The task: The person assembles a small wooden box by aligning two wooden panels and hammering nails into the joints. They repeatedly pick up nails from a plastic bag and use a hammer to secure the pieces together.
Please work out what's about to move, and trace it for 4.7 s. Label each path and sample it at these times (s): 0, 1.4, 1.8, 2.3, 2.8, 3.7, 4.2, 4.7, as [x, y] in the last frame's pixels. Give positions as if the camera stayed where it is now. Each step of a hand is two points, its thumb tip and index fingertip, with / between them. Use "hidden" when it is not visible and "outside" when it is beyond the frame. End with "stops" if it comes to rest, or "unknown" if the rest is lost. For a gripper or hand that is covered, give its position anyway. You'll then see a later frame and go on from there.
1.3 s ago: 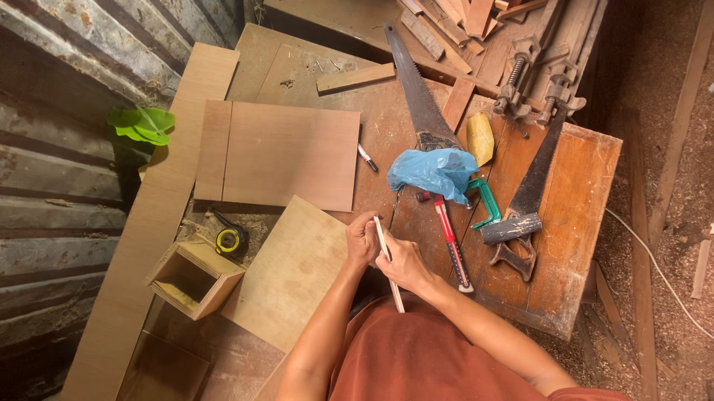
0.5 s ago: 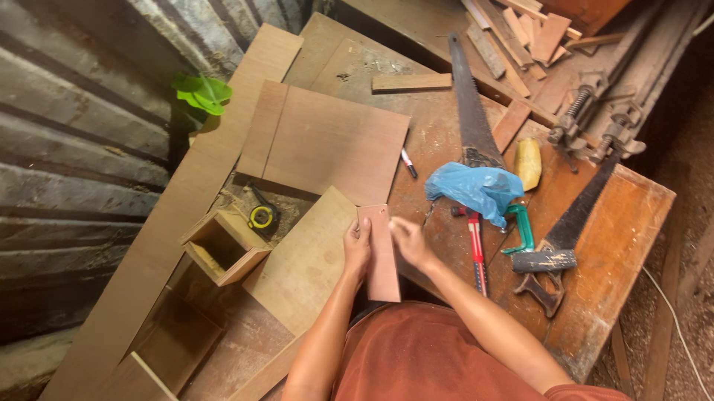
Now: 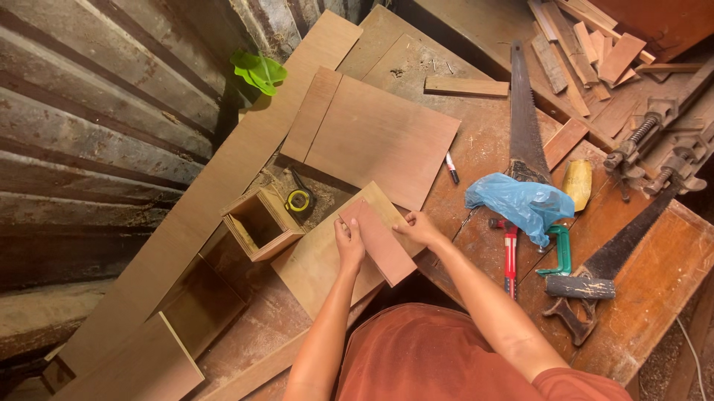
narrow pinkish plywood strip: [378, 242] [329, 236] [324, 232] [321, 231] [321, 234] [319, 235] [325, 234] [329, 230]
wide pale plywood panel: [348, 252] [352, 237] [348, 238] [350, 236] [353, 237] [356, 240] stops
left hand: [353, 221]/[352, 222] [307, 186]/[315, 172] [307, 182]/[304, 167] [312, 180]/[305, 162] [315, 184]/[305, 165] [320, 185]/[300, 164] [326, 184]/[305, 163] [331, 180]/[309, 159]
right hand: [392, 227]/[401, 225] [329, 200]/[326, 155] [322, 199]/[321, 159] [324, 198]/[323, 159] [327, 197]/[323, 162] [332, 198]/[322, 162] [329, 190]/[325, 166] [337, 187]/[330, 161]

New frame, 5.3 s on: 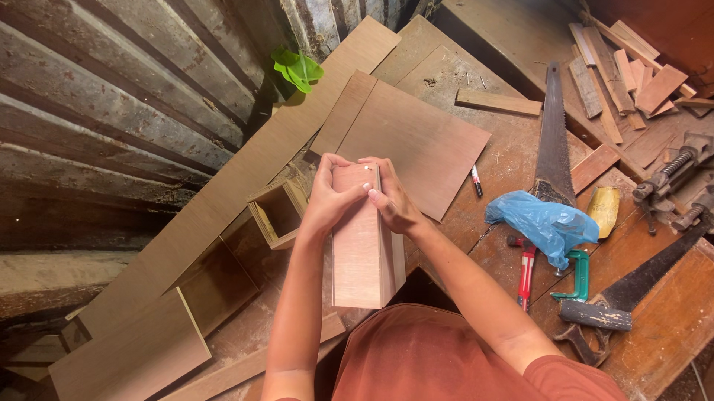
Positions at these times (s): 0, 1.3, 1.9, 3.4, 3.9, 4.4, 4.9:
narrow pinkish plywood strip: [357, 236] [377, 233] [377, 232] [387, 234] stops
left hand: [368, 186]/[349, 166] [380, 171]/[380, 161] [377, 169]/[378, 157] [390, 172]/[393, 159] [395, 176]/[400, 165] [404, 177]/[408, 166] [404, 174]/[407, 163]
right hand: [371, 194]/[364, 162] [390, 187]/[375, 153] [386, 185]/[372, 148] [408, 212]/[404, 175] [411, 212]/[413, 179] [415, 213]/[417, 181] [427, 215]/[431, 187]

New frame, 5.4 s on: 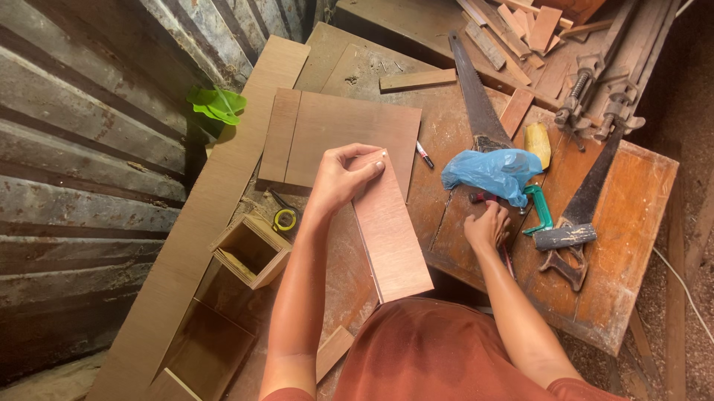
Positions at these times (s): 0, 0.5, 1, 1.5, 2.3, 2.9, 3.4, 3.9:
narrow pinkish plywood strip: [388, 227] [383, 227] [390, 229] [387, 230] [369, 233] [366, 231] stops
red claw hammer: [498, 235] [496, 231] [474, 226] [461, 215] [418, 149] [387, 136] [374, 126] [377, 112]
left hand: [381, 165]/[380, 154] [375, 165]/[375, 154] [382, 166]/[383, 155] [378, 168]/[377, 156] [350, 174]/[349, 163] [348, 172]/[345, 160] [343, 172]/[318, 150] [345, 170]/[318, 149]
right hand: [472, 217]/[489, 202] [482, 215]/[499, 208] [460, 210]/[470, 203] [440, 194]/[453, 186] [408, 151]/[404, 132] [390, 154]/[377, 134] [393, 143]/[381, 123] [397, 135]/[389, 117]

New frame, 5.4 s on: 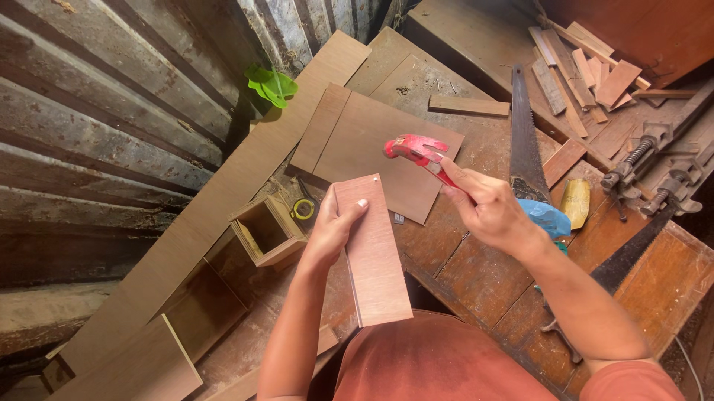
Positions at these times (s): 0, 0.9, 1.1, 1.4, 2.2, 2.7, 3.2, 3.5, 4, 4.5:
narrow pinkish plywood strip: [374, 250] [372, 242] [371, 245] [374, 239] [373, 237] [374, 233] [357, 231] [359, 211] [387, 209] [413, 218]
wide pale plywood panel: hidden hidden hidden hidden hidden hidden hidden [374, 251] [394, 246] [418, 253]
red claw hammer: [456, 187] [466, 180] [449, 192] [451, 185] [470, 157] [439, 170] [409, 184] [423, 185] [467, 213] [493, 244]
left hand: [365, 201]/[360, 182] [361, 193]/[355, 177] [360, 193]/[353, 177] [362, 192]/[355, 176] [362, 190]/[355, 176] [362, 187]/[357, 170] [369, 183]/[364, 169] [388, 216]/[385, 174] [408, 232]/[435, 201] [446, 247]/[467, 226]
right hand: [447, 187]/[438, 154] [444, 179]/[439, 159] [433, 194]/[422, 161] [428, 185]/[421, 155] [457, 162]/[454, 128] [429, 174]/[427, 147] [391, 200]/[392, 162] [398, 201]/[407, 164] [436, 218]/[454, 190] [459, 243]/[485, 220]

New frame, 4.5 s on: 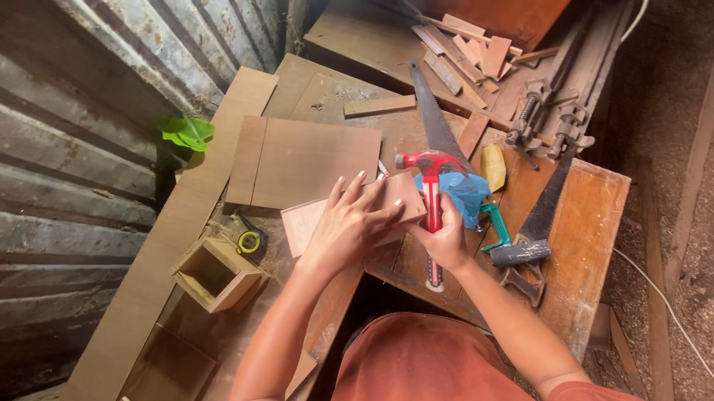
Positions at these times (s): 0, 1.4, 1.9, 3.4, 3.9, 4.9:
red claw hammer: [433, 215] [498, 205] [515, 207] [546, 195] [525, 215] [556, 207]
left hand: [388, 230]/[401, 205] [399, 227]/[401, 211] [398, 228]/[402, 212] [394, 238]/[410, 189] [393, 231]/[386, 178] [395, 230]/[393, 177]
right hand: [404, 224]/[420, 196] [479, 210]/[485, 205] [486, 210]/[483, 191] [527, 201]/[531, 177] [496, 223]/[492, 201] [529, 212]/[532, 191]

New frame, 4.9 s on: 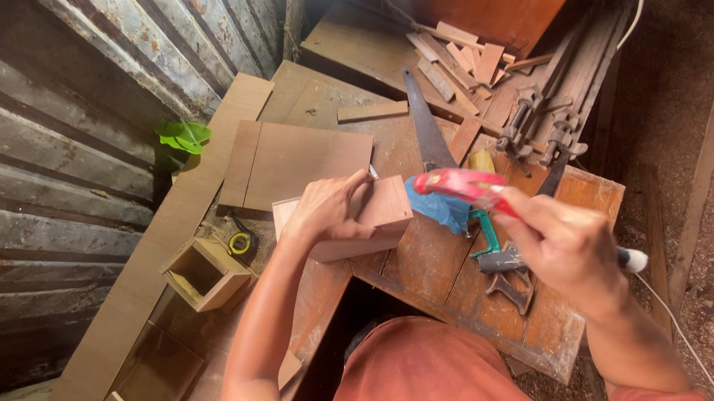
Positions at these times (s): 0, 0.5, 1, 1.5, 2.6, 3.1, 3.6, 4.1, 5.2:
narrow pinkish plywood strip: [343, 212] [345, 211] [346, 211] [348, 209] [351, 212] stops
red claw hammer: [520, 212] [533, 208] [505, 224] [509, 217] [545, 219] [523, 226] [514, 230] [508, 240] [439, 208]
left hand: [370, 232]/[369, 180] [374, 230]/[370, 179] [376, 231]/[371, 180] [378, 229]/[373, 180] [381, 234]/[376, 181] [383, 237]/[380, 183] [384, 235]/[380, 184] [385, 235]/[384, 184] [361, 226]/[338, 183]
right hand: [494, 216]/[497, 195] [512, 212]/[519, 188] [485, 223]/[483, 200] [493, 220]/[493, 202] [528, 214]/[531, 200] [504, 221]/[502, 198] [499, 231]/[500, 208] [494, 239]/[492, 214] [416, 210]/[421, 193]

